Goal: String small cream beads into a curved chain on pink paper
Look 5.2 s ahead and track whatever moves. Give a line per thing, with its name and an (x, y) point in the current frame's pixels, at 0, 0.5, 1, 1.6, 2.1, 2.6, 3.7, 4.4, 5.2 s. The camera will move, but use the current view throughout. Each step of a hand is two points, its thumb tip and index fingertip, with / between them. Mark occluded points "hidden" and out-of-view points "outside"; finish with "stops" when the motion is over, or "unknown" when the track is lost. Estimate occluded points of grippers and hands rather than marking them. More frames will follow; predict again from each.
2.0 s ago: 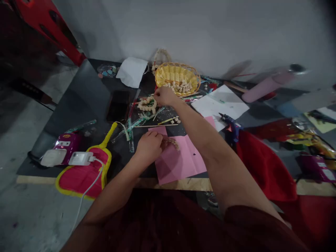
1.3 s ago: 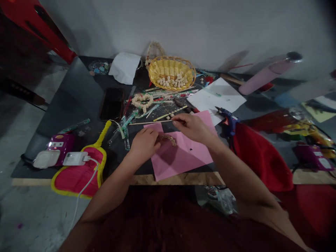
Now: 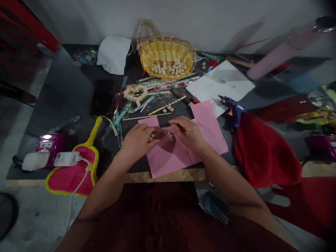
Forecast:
right hand: (173, 123)/(167, 124) (172, 125)/(166, 125) (170, 126)/(165, 126) (169, 127)/(164, 127) (169, 127)/(164, 126) (168, 129)/(163, 127) (163, 134)/(157, 129) stops

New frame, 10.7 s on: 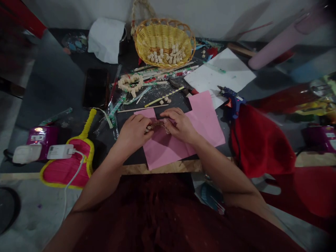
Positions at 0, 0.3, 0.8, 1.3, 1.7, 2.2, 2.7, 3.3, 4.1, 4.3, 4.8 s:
left hand: (150, 129)/(151, 126) (148, 132)/(148, 127) (143, 125)/(142, 119) (143, 125)/(142, 121) (151, 132)/(148, 121) (149, 131)/(149, 124) (150, 130)/(149, 126) stops

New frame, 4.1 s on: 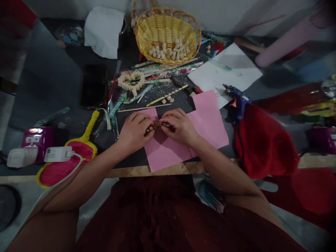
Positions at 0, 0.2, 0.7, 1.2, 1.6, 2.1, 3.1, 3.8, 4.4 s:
left hand: (151, 128)/(152, 127) (151, 129)/(152, 127) (150, 129)/(150, 128) (151, 129)/(151, 129) (147, 132)/(148, 129) (147, 131)/(147, 131) (146, 133)/(147, 126) (143, 132)/(143, 131) (143, 131)/(144, 128)

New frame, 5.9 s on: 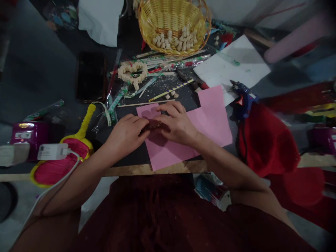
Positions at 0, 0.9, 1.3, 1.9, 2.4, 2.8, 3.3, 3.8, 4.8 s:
left hand: (148, 130)/(147, 129) (149, 130)/(148, 129) (148, 128)/(147, 129) (147, 126)/(146, 126) (145, 125)/(149, 124) (149, 126)/(150, 123) stops
right hand: (160, 125)/(153, 122) (157, 124)/(155, 126) (157, 125)/(155, 126) (157, 124)/(155, 125) (159, 123)/(154, 124) (159, 125)/(153, 123) (164, 125)/(156, 118) (165, 123)/(160, 121) (164, 122)/(161, 121)

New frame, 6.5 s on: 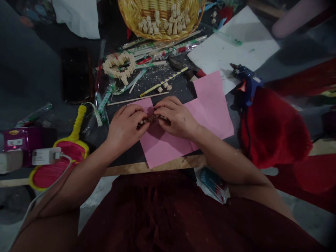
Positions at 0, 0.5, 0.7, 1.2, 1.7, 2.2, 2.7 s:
curved chain of small cream beads: (153, 118) (152, 118) (152, 118) (152, 118) (152, 118) (145, 121) (146, 122)
left hand: (148, 121)/(148, 119) (145, 123)/(147, 121) (145, 122)/(147, 122) (146, 122)/(147, 121) (145, 128)/(146, 120) (139, 127)/(144, 123) (141, 125)/(144, 122)
right hand: (160, 116)/(153, 117) (159, 117)/(153, 117) (160, 116)/(153, 117) (159, 117)/(153, 117) (158, 119)/(150, 113) (149, 119)/(145, 120) (151, 121)/(146, 120)

